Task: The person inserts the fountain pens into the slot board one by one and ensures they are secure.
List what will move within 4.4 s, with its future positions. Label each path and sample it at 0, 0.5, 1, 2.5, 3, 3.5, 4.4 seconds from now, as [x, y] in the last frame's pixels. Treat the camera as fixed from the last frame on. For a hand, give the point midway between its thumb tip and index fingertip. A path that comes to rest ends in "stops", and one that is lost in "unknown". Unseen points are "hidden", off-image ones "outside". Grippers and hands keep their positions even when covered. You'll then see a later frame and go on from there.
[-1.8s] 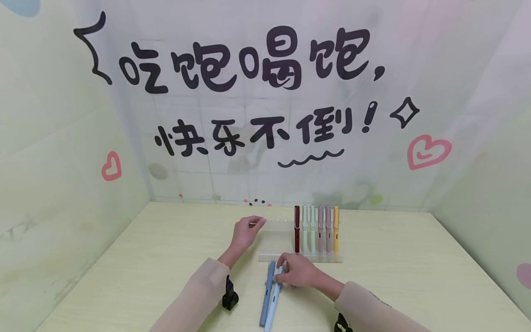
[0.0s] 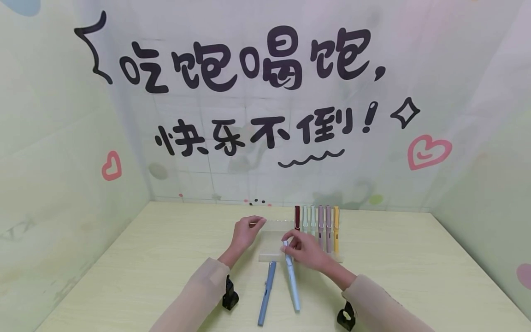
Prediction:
pale blue fountain pen: [291, 275] [294, 257] [294, 241] [290, 230] stops
right hand: [275, 245] [280, 228] [283, 214] [280, 209] stops

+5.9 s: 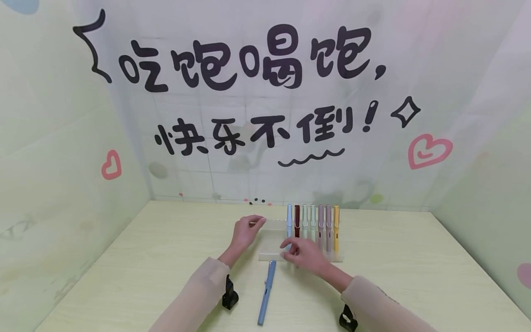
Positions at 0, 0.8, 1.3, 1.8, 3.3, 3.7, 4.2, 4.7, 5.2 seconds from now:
darker blue fountain pen: [267, 292] [267, 292] [268, 294] [270, 296] [281, 270] [285, 253] [286, 233] [286, 223] [283, 229]
right hand: [274, 252] [263, 264] [260, 270] [260, 271] [268, 240] [274, 225] [279, 207] [281, 202] [277, 209]

